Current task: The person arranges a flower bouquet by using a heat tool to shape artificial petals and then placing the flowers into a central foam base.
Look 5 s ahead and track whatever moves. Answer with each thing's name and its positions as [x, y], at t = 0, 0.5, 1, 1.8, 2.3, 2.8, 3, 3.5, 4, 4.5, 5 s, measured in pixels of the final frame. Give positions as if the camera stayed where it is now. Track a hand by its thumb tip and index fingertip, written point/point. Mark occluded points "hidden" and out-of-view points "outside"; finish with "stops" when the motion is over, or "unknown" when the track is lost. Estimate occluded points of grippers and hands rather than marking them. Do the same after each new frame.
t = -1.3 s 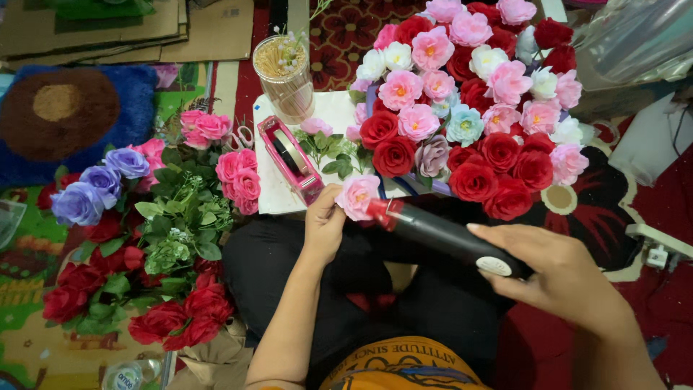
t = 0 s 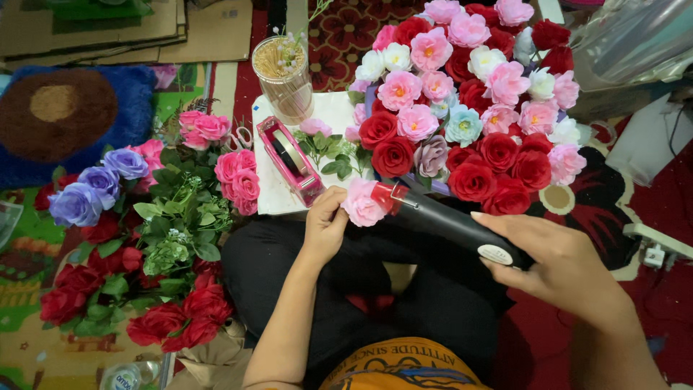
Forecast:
black heat tool with red nozzle: [453, 226] [457, 244] [462, 246] [428, 231] [393, 207] [362, 197] [359, 202] [361, 215] [359, 232] [378, 182] [349, 174]
light pink artificial flower: [364, 203] [364, 201] [368, 204] [347, 199] [314, 208] [314, 205] [315, 203] [319, 202] [320, 203] [311, 205] [315, 206]
left hand: [351, 202]/[359, 204] [348, 200]/[357, 200] [346, 200]/[357, 200] [341, 201]/[347, 195] [309, 208]/[317, 210] [307, 208]/[314, 212] [308, 207]/[316, 211] [312, 204]/[321, 206] [312, 205]/[319, 208] [306, 207]/[313, 213] [310, 210]/[315, 214]
right hand: [489, 262]/[479, 219] [496, 281]/[483, 236] [500, 283]/[486, 239] [466, 294]/[442, 235] [409, 252]/[414, 213] [375, 230]/[379, 207] [369, 236]/[377, 209] [364, 247]/[375, 218] [358, 252]/[368, 230] [393, 210]/[401, 181] [367, 197]/[372, 169]

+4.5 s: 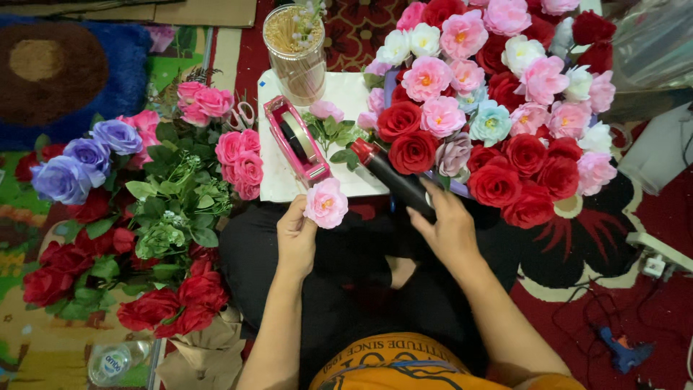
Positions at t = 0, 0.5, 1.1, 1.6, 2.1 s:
black heat tool with red nozzle: [395, 180] [364, 168] [363, 165] [365, 171] [365, 171]
light pink artificial flower: [326, 203] [330, 205] [341, 191] [363, 206] [387, 206]
left hand: [320, 205]/[327, 211] [324, 208]/[329, 213] [331, 195]/[339, 195] [355, 204]/[365, 206] [382, 225]/[363, 200]
right hand: [409, 211]/[421, 181] [382, 195]/[390, 165] [380, 196]/[386, 165] [361, 221]/[356, 204] [382, 200]/[388, 183]

